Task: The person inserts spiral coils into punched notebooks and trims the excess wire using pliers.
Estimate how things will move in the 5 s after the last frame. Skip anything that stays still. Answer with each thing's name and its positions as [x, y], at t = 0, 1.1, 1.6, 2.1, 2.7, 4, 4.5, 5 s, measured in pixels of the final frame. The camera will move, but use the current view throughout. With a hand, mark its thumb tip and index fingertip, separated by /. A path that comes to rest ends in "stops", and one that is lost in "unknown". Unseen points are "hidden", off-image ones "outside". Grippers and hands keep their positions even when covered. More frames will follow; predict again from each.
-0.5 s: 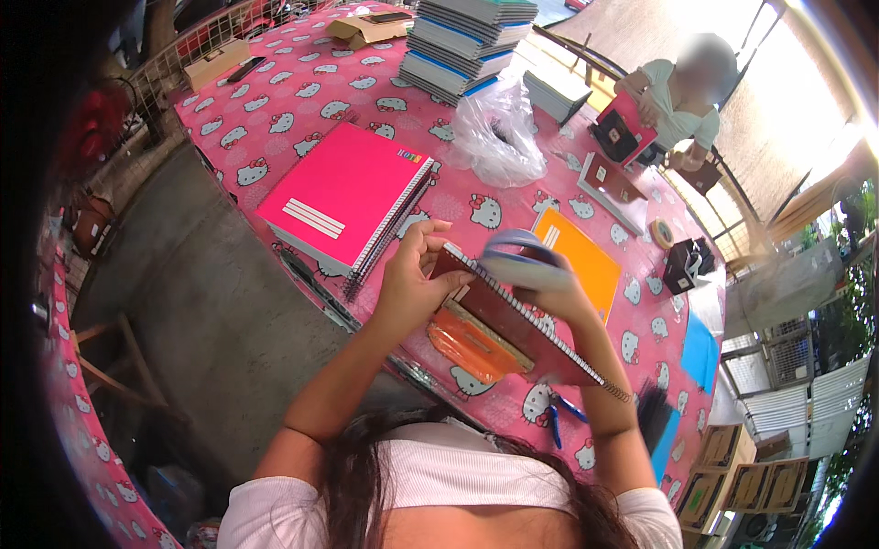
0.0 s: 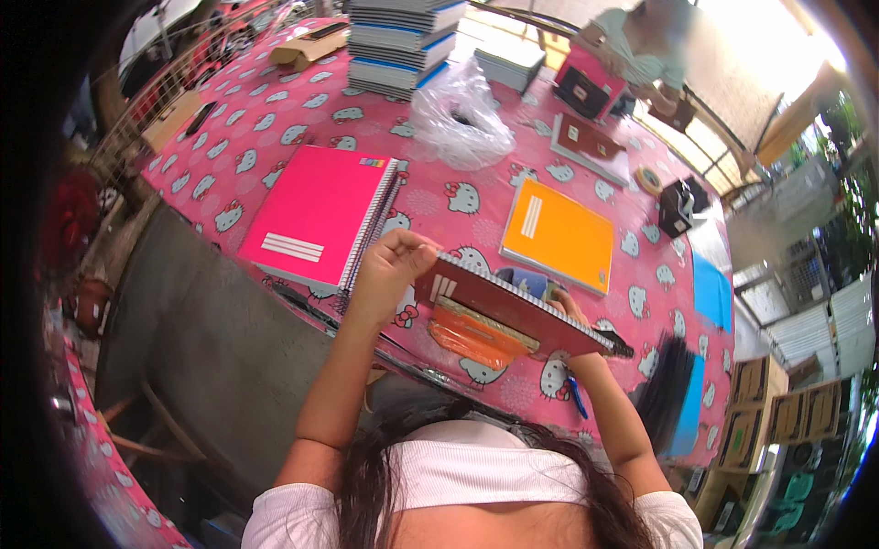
brown spiral notebook: [511, 313] [606, 317] [271, 179] [319, 219] [319, 209] stops
orange notebook: [559, 236] [559, 236] [559, 236] [559, 236] [546, 236] [502, 307] [533, 347] [551, 345]
blue-handled pliers: [574, 390] [568, 367] [572, 376] stops
left hand: [427, 255]/[427, 240] [544, 294]/[552, 293] [99, 89]/[110, 91] [365, 164]/[365, 152] [365, 164]/[365, 148] [427, 309]/[394, 269] [504, 375]/[533, 364] [526, 377]/[547, 357]
right hand: [538, 329]/[548, 298] [575, 343]/[549, 329] [567, 373]/[577, 365] [503, 261]/[496, 241] [576, 268]/[596, 273] [529, 346]/[549, 316] [533, 376]/[540, 360] [664, 342]/[674, 335]

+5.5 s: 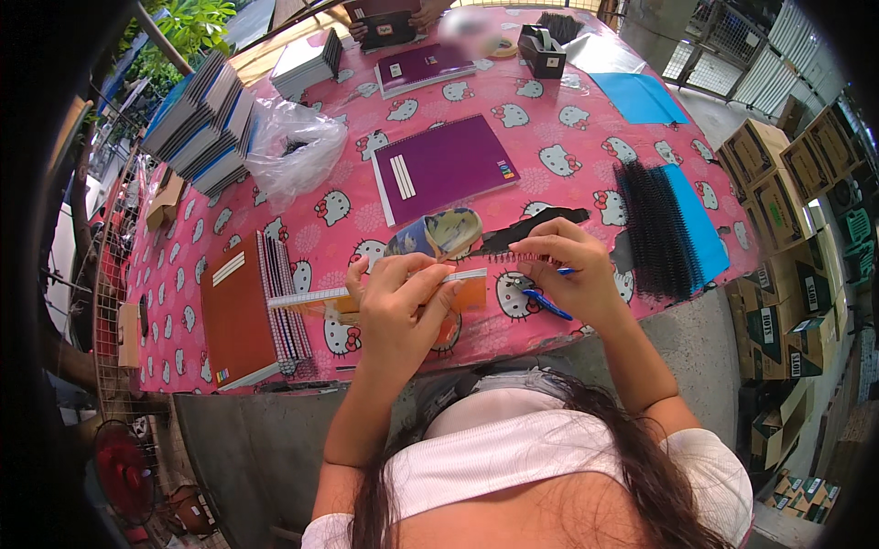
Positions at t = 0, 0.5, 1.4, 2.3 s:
orange notebook: [382, 296] [378, 296] [359, 309] [369, 306]
blue patterned slipper: [434, 236] [434, 236] [434, 236] [520, 210]
black spiral coil: [538, 258] [538, 274] [515, 280] [538, 260]
right hand: [527, 266]/[516, 247] [515, 285]/[505, 263] [484, 282]/[488, 273] [519, 235]/[512, 206]

